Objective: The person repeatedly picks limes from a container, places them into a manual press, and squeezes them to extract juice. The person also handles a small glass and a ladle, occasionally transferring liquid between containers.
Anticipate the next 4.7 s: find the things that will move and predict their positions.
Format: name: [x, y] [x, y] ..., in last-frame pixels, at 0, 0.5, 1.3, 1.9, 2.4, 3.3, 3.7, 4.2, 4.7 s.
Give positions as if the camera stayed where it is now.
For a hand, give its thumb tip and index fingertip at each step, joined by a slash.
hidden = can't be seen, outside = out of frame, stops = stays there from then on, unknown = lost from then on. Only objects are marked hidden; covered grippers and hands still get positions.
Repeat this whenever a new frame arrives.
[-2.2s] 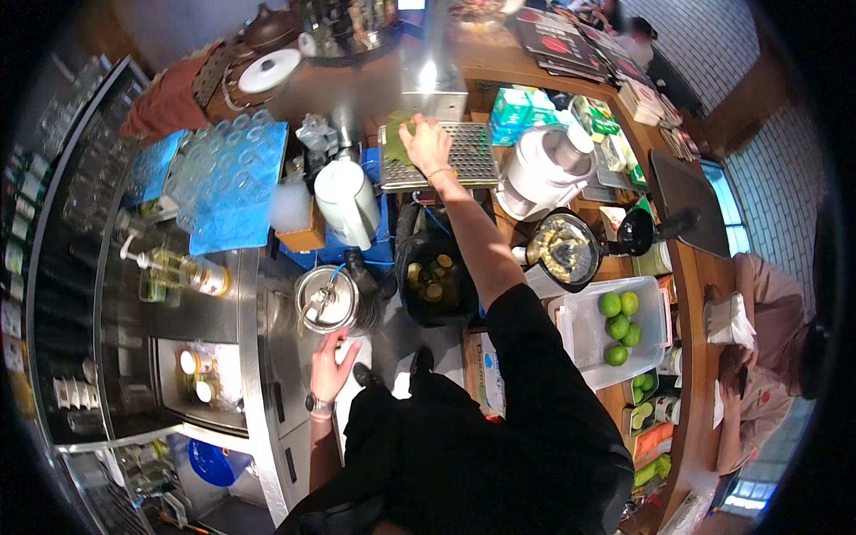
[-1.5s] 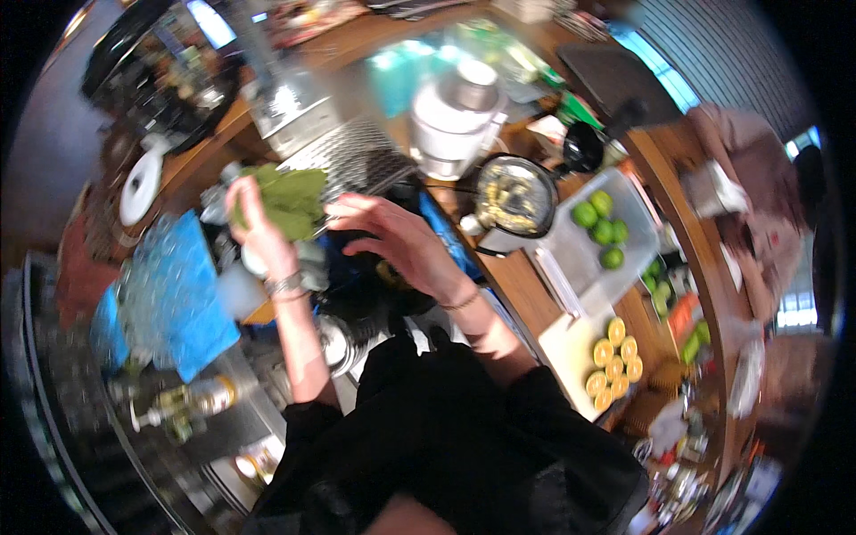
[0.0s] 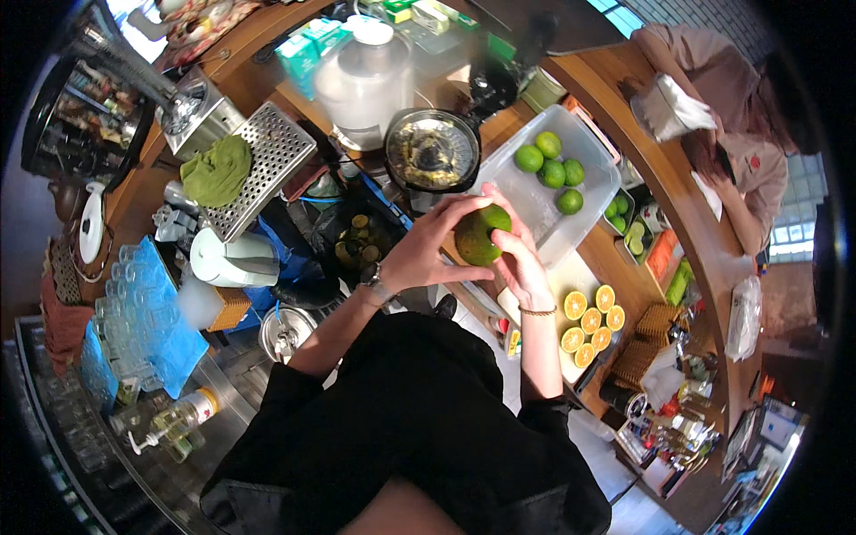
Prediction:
black citrus press lever: [511, 67] [521, 63] [428, 135] [429, 143] [430, 144] [429, 145] [434, 100] [494, 66] [517, 65]
green citrus half: [481, 234] [434, 129] hidden hidden hidden hidden [411, 139] [427, 129] [344, 163]
left hand: [485, 280]/[486, 197] [451, 151]/[427, 106] [339, 126]/[320, 93] [419, 120]/[412, 100] [411, 123]/[406, 104] [409, 128]/[408, 108] [362, 124]/[352, 102] [445, 138]/[427, 114] [314, 169]/[332, 155]
right hand: [490, 231]/[486, 187] [542, 29]/[582, 26] [359, 155]/[368, 151] [352, 188]/[360, 147] [354, 193]/[364, 165] [362, 194]/[362, 165] [417, 79]/[415, 91] [510, 7]/[496, 23] [553, 0]/[538, 9]

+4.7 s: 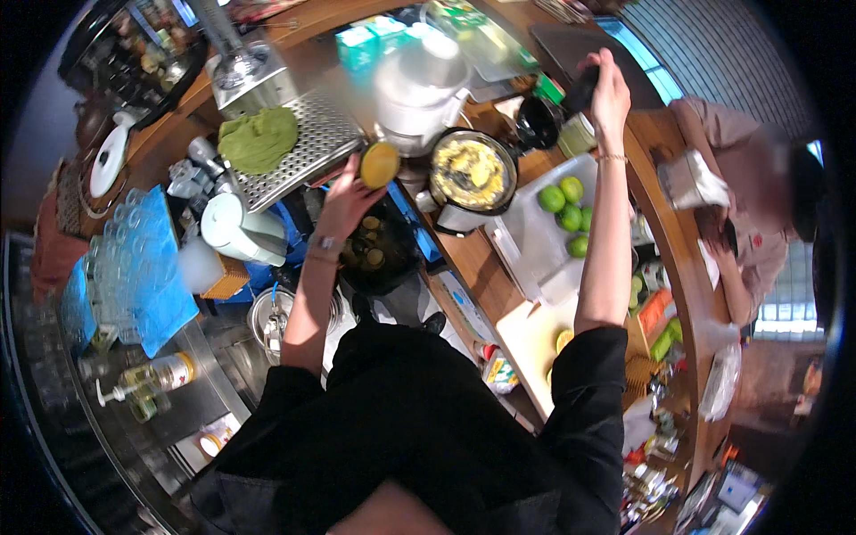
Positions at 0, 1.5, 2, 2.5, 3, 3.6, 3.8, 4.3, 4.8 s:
black citrus press lever: [562, 108] [560, 105] [562, 101] [474, 136] [472, 151] [466, 158] [469, 154] [529, 111] [471, 144]
green citrus half: hidden [488, 190] [474, 156] hidden hidden hidden hidden [473, 161] hidden
left hand: [346, 164]/[364, 155] [484, 220]/[479, 164] [479, 173]/[475, 132] [458, 175]/[439, 135] [479, 136]/[476, 114] [460, 143]/[457, 125] [432, 122]/[434, 109] [484, 174]/[474, 140] [453, 188]/[426, 144]
right hand: [606, 55]/[590, 59] [513, 183]/[474, 172] [588, 48]/[603, 55] [412, 136]/[423, 142] [398, 185]/[406, 162] [388, 195]/[395, 166] [395, 183]/[397, 167] [539, 62]/[525, 79] [404, 164]/[411, 155]

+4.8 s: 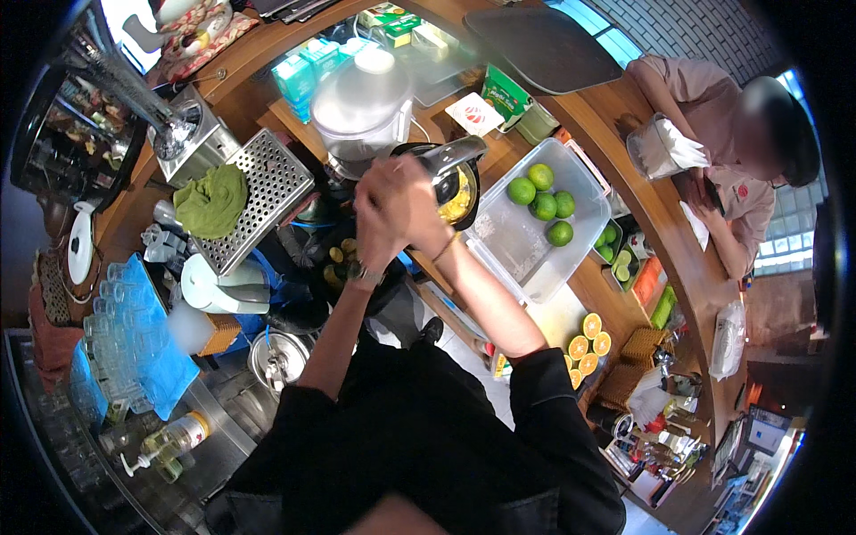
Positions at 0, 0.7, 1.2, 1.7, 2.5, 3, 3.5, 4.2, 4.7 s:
black citrus press lever: [431, 163] [429, 175] [509, 104] [515, 112] [515, 112] [515, 112] [520, 100] [435, 167] [430, 173]
green citrus half: hidden hidden [436, 179] [344, 200] hidden hidden hidden hidden hidden
green citrus half: [591, 325] [591, 325] [591, 325] [591, 325] [599, 301] [458, 243] [439, 176] hidden hidden
left hand: [420, 209]/[385, 170] [377, 231]/[352, 203] [445, 196]/[438, 160] [329, 202]/[332, 182] [368, 283]/[351, 257] [466, 276]/[453, 211] [450, 196]/[439, 146] [375, 189]/[359, 154] [427, 149]/[417, 126]
right hand: [364, 197]/[369, 186] [359, 208]/[367, 207] [546, 46]/[532, 49] [619, 289]/[620, 280] [582, 304]/[618, 299] [472, 245]/[462, 212] [548, 42]/[572, 41] [363, 177]/[374, 184] [351, 216]/[354, 188]

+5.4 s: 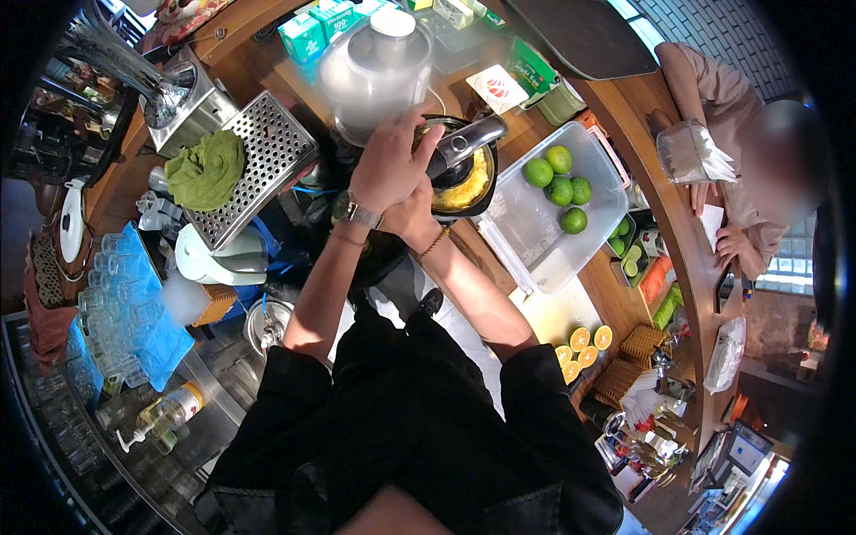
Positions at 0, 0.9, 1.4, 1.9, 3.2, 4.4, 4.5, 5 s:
black citrus press lever: [445, 151] [444, 148] [535, 86] [545, 83] [545, 83] [455, 125] [450, 132] [495, 109]
green citrus half: hidden hidden [452, 159] [388, 125] hidden hidden hidden hidden
green citrus half: [563, 354] [563, 354] hidden hidden [461, 276] hidden hidden [448, 148]
left hand: [437, 130]/[428, 107] [433, 119]/[427, 103] [464, 165]/[454, 120] [350, 112]/[387, 105] [452, 314]/[455, 251] [432, 160]/[405, 116] [420, 163]/[404, 128] [458, 171]/[440, 125]
right hand: [358, 201]/[359, 171] [363, 193]/[366, 166] [559, 4]/[532, 26] [625, 197]/[623, 179] [481, 287]/[460, 236] [376, 128]/[396, 140] [372, 143]/[391, 153] [494, 43]/[478, 77]

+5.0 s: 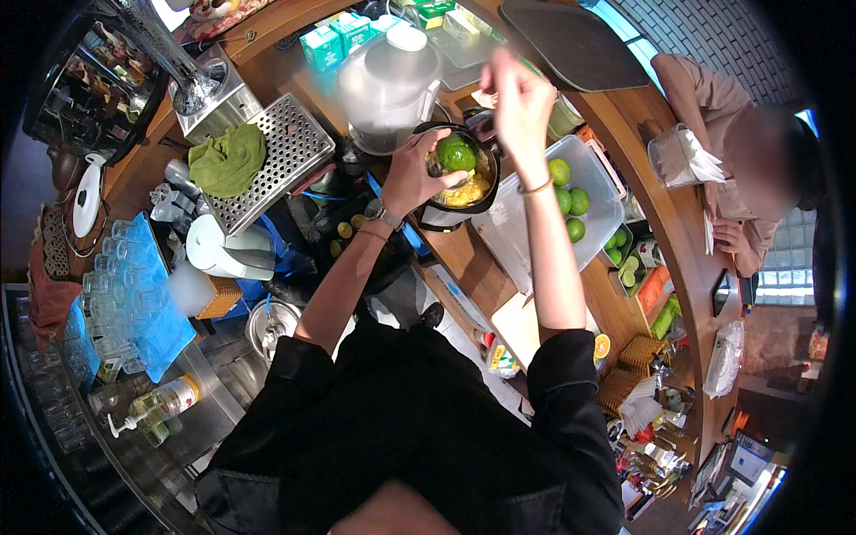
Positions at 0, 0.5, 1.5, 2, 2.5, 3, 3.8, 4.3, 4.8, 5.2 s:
black citrus press lever: [498, 114] [458, 133] [458, 154] [454, 163] [452, 165] [455, 149] [544, 99] stops
green citrus half: [455, 154] hidden hidden hidden hidden hidden [435, 126] [455, 164] stops
left hand: [463, 174]/[449, 131] [447, 174]/[423, 127] [442, 130]/[442, 114] [432, 139]/[434, 120] [429, 144]/[430, 126] [377, 121]/[375, 99] [416, 114]/[431, 107] [466, 176]/[467, 148] [469, 160]/[467, 151] [467, 160]/[466, 155]
right hand: [497, 55]/[483, 86] [396, 134]/[412, 145] [383, 190]/[386, 164] [377, 203]/[379, 177] [377, 211]/[377, 185] [383, 174]/[393, 162] [618, 102]/[610, 93] [626, 231]/[623, 215] [595, 357]/[604, 355] [565, 360]/[583, 335]

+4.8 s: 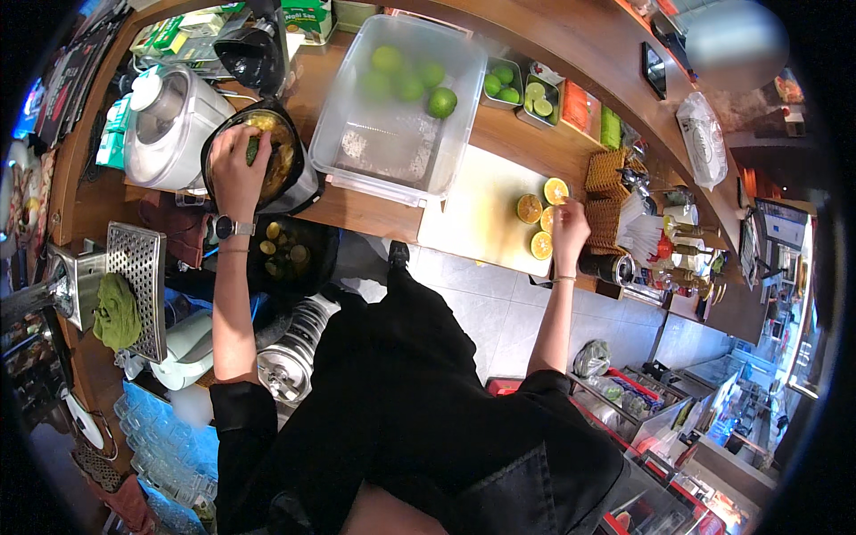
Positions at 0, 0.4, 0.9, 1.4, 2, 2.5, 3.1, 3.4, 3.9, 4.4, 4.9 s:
black citrus press lever: [259, 33] [259, 33] [259, 33] [259, 33] [259, 33] [259, 33] [224, 149] [239, 154] [249, 151] stops
green citrus half: [530, 207] [529, 208] [533, 197] [429, 192] [231, 154] [241, 148] hidden hidden hidden hidden hidden
left hand: [265, 137]/[256, 132] [264, 138]/[258, 135] [267, 137]/[261, 131] [191, 182]/[183, 177] [234, 170]/[205, 142] [269, 155]/[232, 129] [228, 180]/[189, 170] [156, 179]/[138, 161] [209, 147]/[193, 127] stops
right hand: [555, 208]/[564, 200] [530, 225]/[531, 190] [521, 203]/[544, 189] [455, 171]/[421, 163] [240, 168]/[226, 111] outside [172, 212]/[194, 212] [193, 231]/[201, 222] [213, 237]/[206, 222] [214, 243]/[196, 236] [218, 245]/[211, 229]

